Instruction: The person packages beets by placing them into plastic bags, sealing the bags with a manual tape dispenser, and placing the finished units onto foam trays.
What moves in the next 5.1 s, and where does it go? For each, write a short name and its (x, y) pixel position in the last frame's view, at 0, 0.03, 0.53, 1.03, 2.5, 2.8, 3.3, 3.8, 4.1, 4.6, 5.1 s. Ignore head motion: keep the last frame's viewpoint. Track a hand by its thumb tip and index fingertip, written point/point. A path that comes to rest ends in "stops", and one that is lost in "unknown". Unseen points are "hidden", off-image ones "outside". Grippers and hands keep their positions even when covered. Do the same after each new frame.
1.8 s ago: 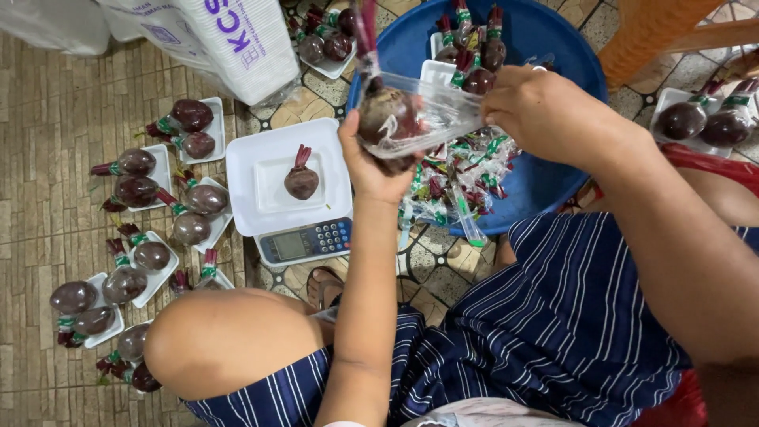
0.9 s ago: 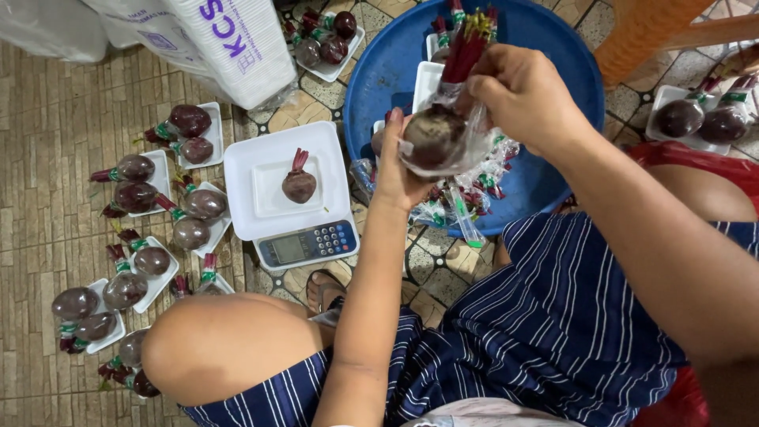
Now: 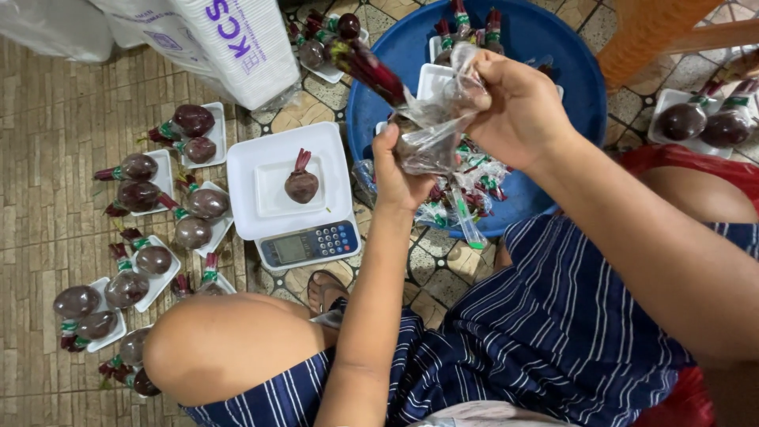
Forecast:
large beet with red stems: (422, 136) (419, 136) (393, 120) (410, 121) (484, 99) (430, 149) (414, 167) (413, 157) (415, 158) (418, 159) (404, 158)
clear plastic wrap: (445, 116) (442, 119) (443, 133) (454, 130) hidden hidden hidden hidden hidden hidden hidden
knife with green and clear handle: (464, 216) (464, 216) (464, 216) (464, 216) (464, 216) (464, 216) (464, 216) (550, 187) (635, 159) (636, 200) (633, 201)
left hand: (395, 123)/(431, 105) (395, 124)/(429, 103) (364, 120)/(384, 96) (382, 124)/(403, 95) (416, 146)/(391, 129) (453, 154)/(427, 115) (391, 141)/(421, 134) (419, 170)/(409, 120) (419, 166)/(409, 118) (420, 164)/(412, 119) (400, 162)/(396, 117)
right hand: (475, 67)/(486, 85) (476, 65)/(490, 85) (487, 127)/(478, 133) (464, 110)/(466, 113) (516, 63)/(514, 57) (456, 72)/(454, 74) (456, 208)/(469, 190) (467, 203)/(479, 194) (603, 148)/(602, 146) (600, 191)/(605, 213) (598, 194)/(607, 215)

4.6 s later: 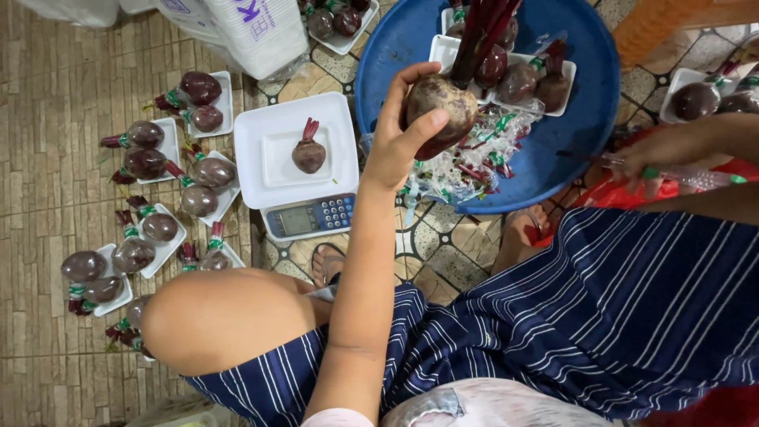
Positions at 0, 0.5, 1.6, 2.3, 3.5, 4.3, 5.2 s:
large beet with red stems: (440, 113) (426, 112) (447, 117) (455, 113) (472, 103) (470, 101) (467, 119)
knife with green and clear handle: (652, 171) (650, 171) (496, 124) (489, 107) (510, 91) (573, 124) (530, 102)
left hand: (442, 116)/(436, 72) (422, 114)/(419, 69) (469, 141)/(457, 80) (477, 142)/(467, 82) (501, 124)/(469, 66) (509, 121)/(461, 66) (453, 87)/(474, 78)
right hand: (614, 166)/(617, 189) (612, 167)/(620, 189) (506, 155)/(501, 79) (502, 136)/(510, 77) (515, 108)/(508, 67) (526, 104)/(504, 58) (517, 125)/(505, 56)

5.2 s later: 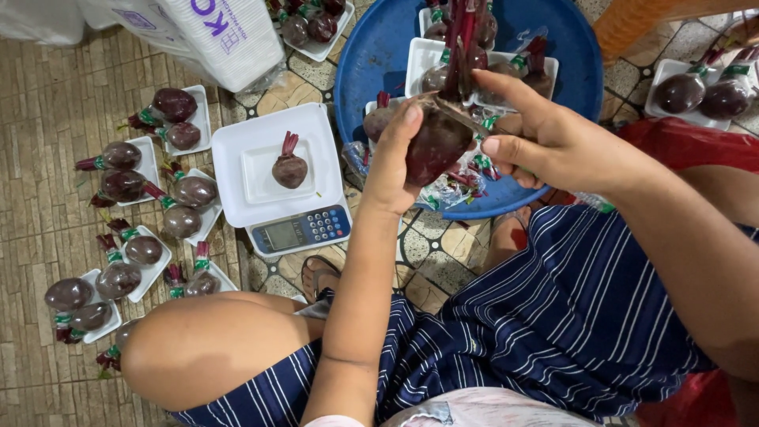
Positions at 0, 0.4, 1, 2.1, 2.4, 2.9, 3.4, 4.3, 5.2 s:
large beet with red stems: (438, 140) (431, 145) (439, 141) (448, 137) (447, 142) (424, 139) (439, 148) (444, 156) (436, 145)
knife with green and clear handle: (492, 138) (486, 138) (480, 130) (541, 161) (539, 165) (564, 141) (501, 141) (498, 137) (559, 157)
left hand: (419, 110)/(443, 96) (412, 115)/(449, 113) (435, 130)/(444, 104) (436, 119)/(441, 92) (421, 113)/(457, 105) (395, 102)/(446, 109) (415, 108)/(445, 106) (423, 108)/(469, 114) (432, 130)/(429, 107)
right hand: (489, 146)/(474, 72) (490, 147)/(475, 80) (482, 137)/(483, 78) (496, 138)/(469, 81) (496, 142)/(470, 94) (520, 126)/(492, 85) (495, 149)/(477, 83) (497, 148)/(484, 90) (513, 127)/(490, 68)

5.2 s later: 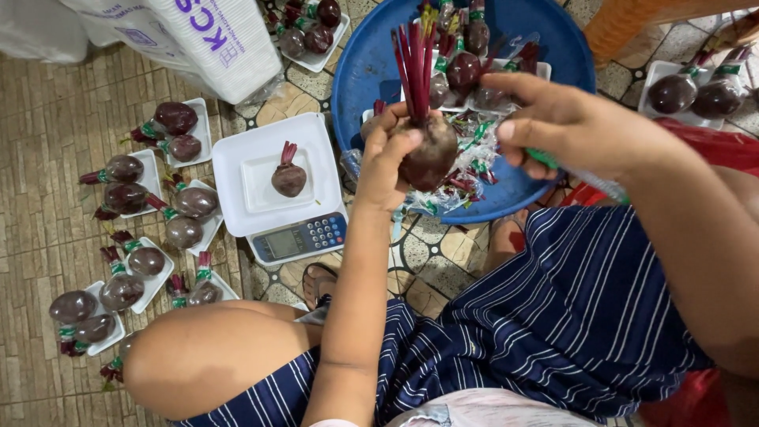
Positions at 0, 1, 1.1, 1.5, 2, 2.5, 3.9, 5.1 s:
large beet with red stems: (428, 152) (405, 141) (405, 141) (395, 126) (401, 130) (416, 140) (428, 154) (440, 188)
knife with green and clear handle: (548, 160) (512, 180) (511, 180) (503, 178) (499, 177) (504, 171) (513, 156) (556, 163)
left hand: (423, 137)/(420, 115) (442, 130)/(435, 109) (441, 130)/(434, 106) (437, 123)/(435, 103) (431, 123)/(431, 101) (445, 133)/(444, 109) (435, 129)/(425, 106) (451, 168)/(435, 95)
right hand: (501, 133)/(478, 76) (469, 144)/(457, 93) (469, 143)/(464, 92) (467, 133)/(458, 105) (458, 129)/(444, 106) (461, 124)/(460, 105) (477, 142)/(449, 90) (501, 98)/(476, 51)

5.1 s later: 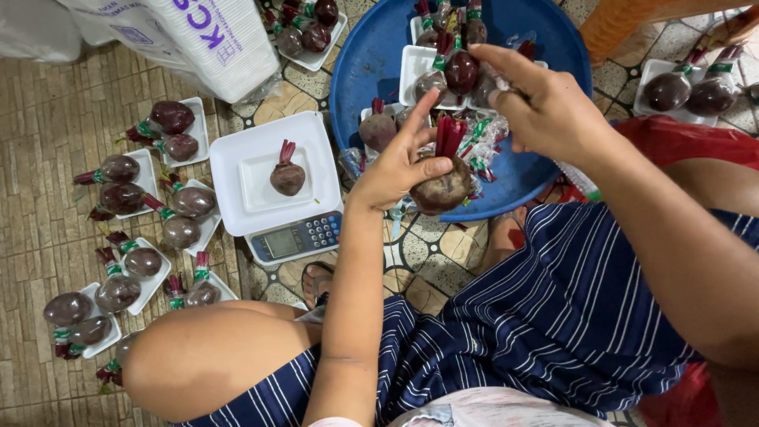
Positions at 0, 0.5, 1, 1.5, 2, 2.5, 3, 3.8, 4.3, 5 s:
large beet with red stems: (441, 183) (424, 157) (339, 145) (238, 175) (254, 184) (253, 182) (253, 182) (253, 182) (256, 184) (287, 155)
knife with green and clear handle: (557, 157) (553, 167) (543, 176) (533, 171) (530, 162) (535, 161) (495, 178) (476, 185) stops
small beet with short stems: (287, 179) (287, 179) (287, 179) (287, 179) (287, 179) (287, 179) (287, 179) (287, 179) (285, 178) (325, 147)
white foam tray: (275, 183) (275, 183) (275, 183) (275, 183) (275, 183) (275, 183) (275, 183) (275, 183) (273, 188) (311, 151)
left hand: (451, 164)/(435, 91) (411, 115)/(422, 120) (359, 131)/(331, 112) (262, 162)/(230, 157) (260, 163)/(241, 165) (180, 187)/(176, 191) (217, 174)/(210, 178) (252, 169)/(240, 180) (252, 176)/(237, 182) (281, 139)/(262, 142)
right hand: (501, 93)/(476, 46) (494, 122)/(490, 77) (499, 143)/(497, 96) (495, 145)/(487, 104) (490, 139)/(480, 107) (499, 134)/(483, 105) (476, 153)/(478, 131) (321, 171)/(333, 157) (295, 170)/(319, 166) (325, 147)/(352, 129)

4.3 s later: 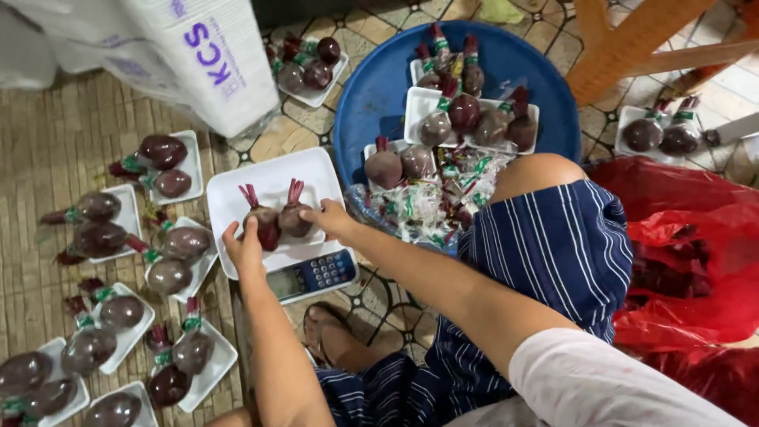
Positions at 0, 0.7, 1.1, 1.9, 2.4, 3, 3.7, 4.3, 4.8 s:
large beet with red stems: (263, 227) (308, 200) (383, 143) outside outside outside hidden hidden hidden
small beet with short stems: (295, 219) (349, 192) (446, 133) outside outside hidden hidden hidden hidden
white foam tray: (282, 230) (335, 197) (423, 140) outside outside outside hidden hidden hidden
left hand: (252, 216)/(233, 222) (294, 181)/(268, 183) (331, 102)/(322, 111) outside outside outside outside (364, 118)/(368, 120) (360, 161)/(355, 171)
right hand: (300, 210)/(321, 204) (340, 189)/(361, 169) (429, 122)/(430, 108) (624, 53)/(603, 37) (515, 140)/(517, 117) (532, 132)/(526, 133) (533, 101)/(531, 93) (612, 65)/(612, 75) (551, 103)/(550, 95)

